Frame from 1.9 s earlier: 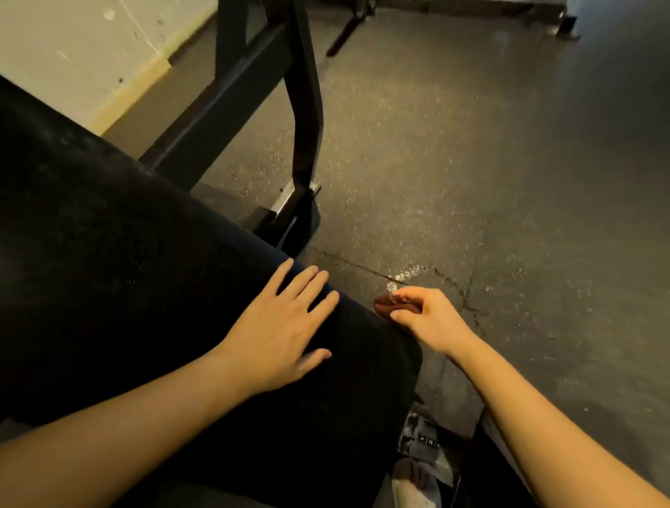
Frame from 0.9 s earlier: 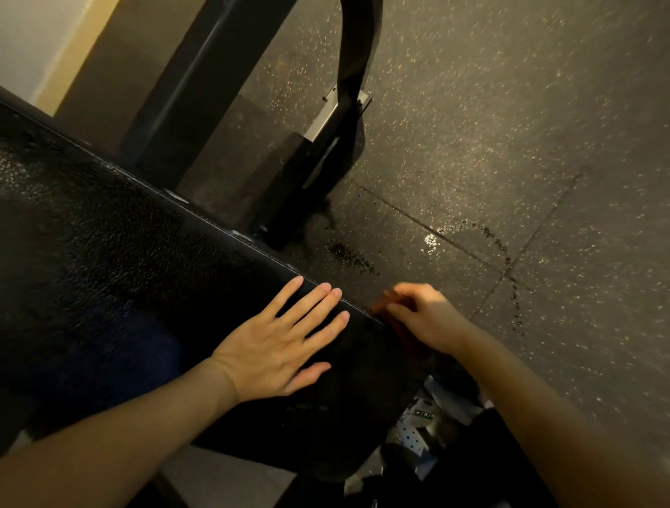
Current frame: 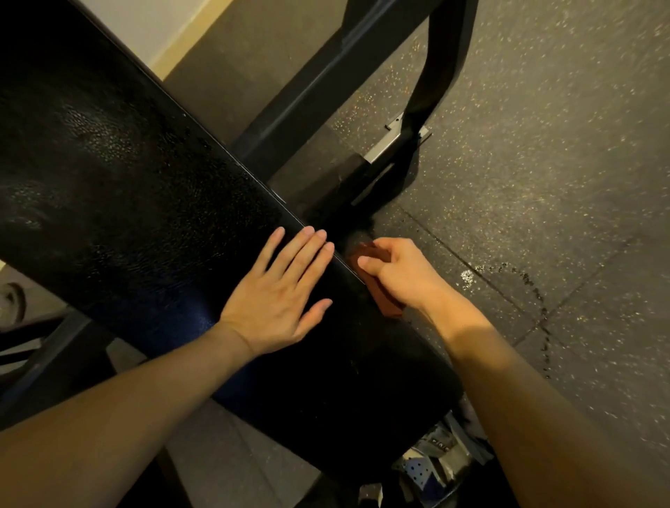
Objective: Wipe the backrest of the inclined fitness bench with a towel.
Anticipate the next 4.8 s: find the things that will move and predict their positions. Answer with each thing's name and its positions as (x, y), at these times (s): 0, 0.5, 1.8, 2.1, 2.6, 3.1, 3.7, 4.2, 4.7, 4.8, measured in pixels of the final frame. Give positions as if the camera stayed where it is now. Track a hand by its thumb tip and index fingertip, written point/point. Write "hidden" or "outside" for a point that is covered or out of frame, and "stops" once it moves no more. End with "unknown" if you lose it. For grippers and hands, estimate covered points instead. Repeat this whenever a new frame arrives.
small reddish-brown towel: (374, 277) (354, 260) (376, 277) (392, 292) (373, 276) (419, 312) (344, 240) (302, 200) (278, 176) (321, 215)
left hand: (326, 292)/(321, 236) (326, 292)/(320, 234) (326, 295)/(320, 233) (325, 291)/(317, 231) (325, 291)/(319, 232) (309, 262)/(292, 217) (247, 160)/(180, 129) stops
right hand: (358, 260)/(355, 259) (341, 242)/(335, 241) (361, 259)/(358, 261) (369, 273)/(372, 272) (357, 255)/(356, 259) (404, 305)/(397, 301) (332, 238)/(321, 234) (290, 197)/(278, 193) (262, 168)/(248, 162) (310, 214)/(296, 209)

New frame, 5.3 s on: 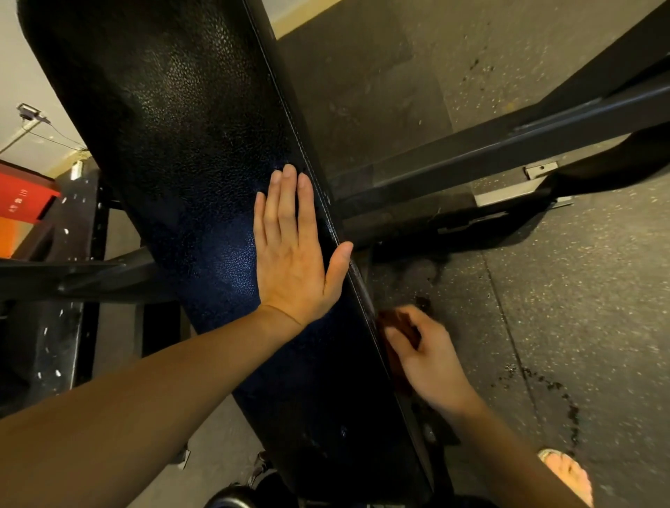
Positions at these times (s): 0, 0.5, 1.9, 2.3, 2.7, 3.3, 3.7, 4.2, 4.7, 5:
small reddish-brown towel: (397, 335) (398, 342) (386, 311) (407, 354) (410, 366) (385, 307) (397, 344) (385, 287) (380, 284) (360, 231)
left hand: (345, 230)/(296, 177) (345, 231)/(296, 177) (343, 230)/(297, 174) (344, 230)/(297, 175) (342, 231)/(297, 177) (337, 230)/(297, 175) (317, 220)/(288, 162) (305, 131)/(251, 72) stops
right hand: (387, 327)/(376, 322) (391, 334)/(380, 330) (376, 305)/(368, 300) (398, 351)/(391, 350) (398, 362)/(392, 361) (372, 299)/(364, 291) (383, 340)/(373, 331) (368, 290)/(357, 283) (365, 288)/(354, 279) (343, 232)/(332, 221)

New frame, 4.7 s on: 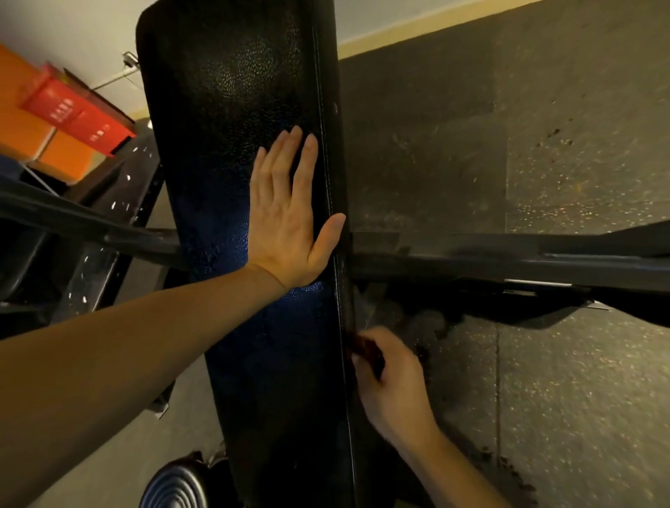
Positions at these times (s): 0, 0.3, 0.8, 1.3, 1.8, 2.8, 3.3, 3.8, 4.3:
small reddish-brown towel: (366, 355) (362, 302) (362, 327) (359, 349) (362, 342) (391, 386) (363, 381) (355, 347) (350, 308)
left hand: (339, 202)/(302, 138) (339, 203)/(304, 137) (340, 203)/(303, 138) (341, 203)/(304, 136) (340, 203)/(303, 138) (339, 211)/(302, 149) (332, 216)/(300, 161) stops
right hand: (352, 352)/(344, 342) (347, 298)/(341, 284) (349, 317)/(341, 302) (347, 339)/(338, 327) (350, 336)/(341, 321) (389, 368)/(397, 363) (364, 353)/(368, 351) (362, 318)/(361, 317) (357, 277)/(357, 279)

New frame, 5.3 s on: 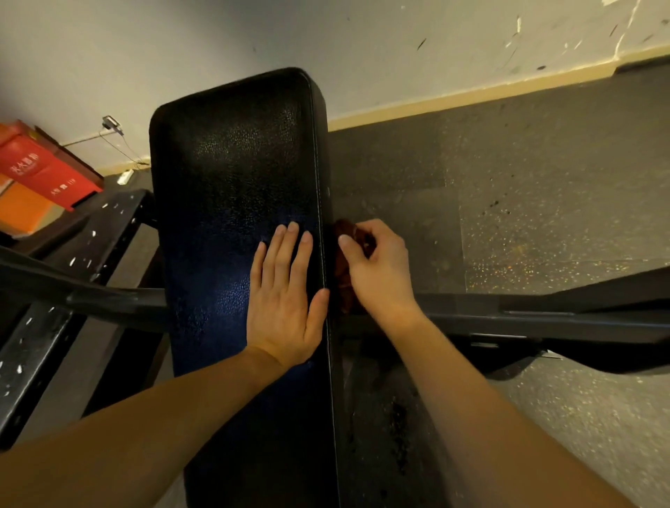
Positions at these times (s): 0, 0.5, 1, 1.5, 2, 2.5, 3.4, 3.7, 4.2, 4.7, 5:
small reddish-brown towel: (350, 258) (353, 307) (357, 247) (349, 237) (346, 230) (342, 188) (344, 208) (343, 179) (339, 167) (337, 156) (340, 257)
left hand: (322, 282)/(303, 232) (308, 248)/(291, 204) (314, 216)/(284, 167) stops
right hand: (342, 235)/(343, 234) (344, 285)/(342, 281) (363, 221)/(358, 212) (337, 228)/(333, 221) (336, 219)/(330, 213) (337, 171)/(332, 171) (338, 191)/(331, 190) (337, 168)/(329, 164) (336, 163)/(329, 155) (340, 153)/(331, 148) (336, 252)/(324, 246)

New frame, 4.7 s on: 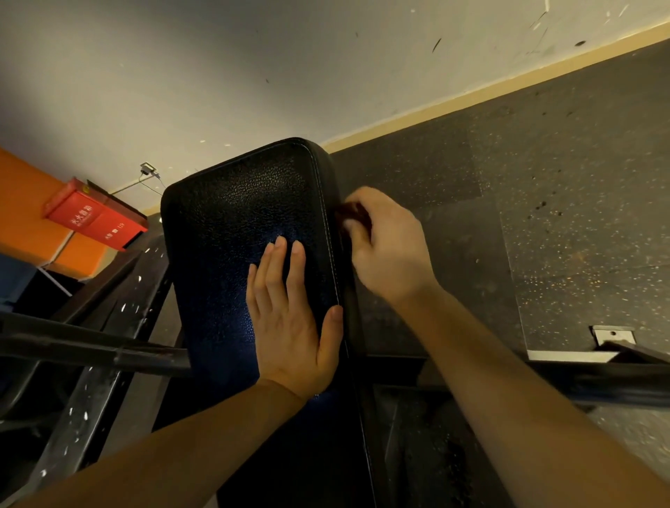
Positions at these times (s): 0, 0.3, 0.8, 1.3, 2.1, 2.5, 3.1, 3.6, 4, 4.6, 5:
small reddish-brown towel: (352, 222) (366, 344) (364, 362) (364, 331) (365, 317) (375, 395) (375, 394) (398, 258) (359, 262) (376, 357) (386, 445)
right hand: (354, 219)/(344, 213) (360, 338)/(346, 330) (364, 368)/(352, 358) (360, 330)/(348, 321) (362, 306)/(351, 293) (370, 397)/(358, 386) (373, 402)/(362, 394) (410, 234)/(420, 224) (367, 263)/(368, 252) (383, 351)/(374, 340) (392, 445)/(381, 436)

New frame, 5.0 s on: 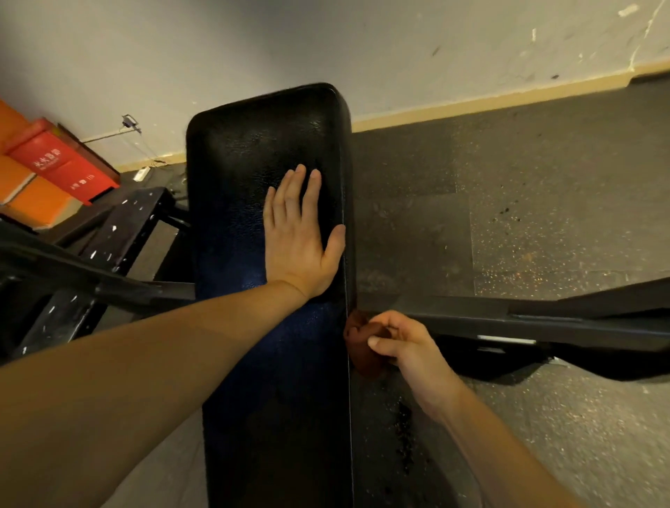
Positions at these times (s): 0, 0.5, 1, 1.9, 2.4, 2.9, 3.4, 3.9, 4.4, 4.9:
small reddish-brown towel: (365, 342) (320, 340) outside outside outside outside outside outside outside outside
left hand: (339, 221)/(311, 176) (279, 332)/(271, 298) outside/(227, 487) outside outside outside outside outside outside outside
right hand: (369, 343)/(362, 336) (328, 357)/(318, 342) outside outside outside/(319, 501) outside/(319, 496) outside/(322, 499) outside/(298, 463) outside/(298, 453) outside/(300, 453)

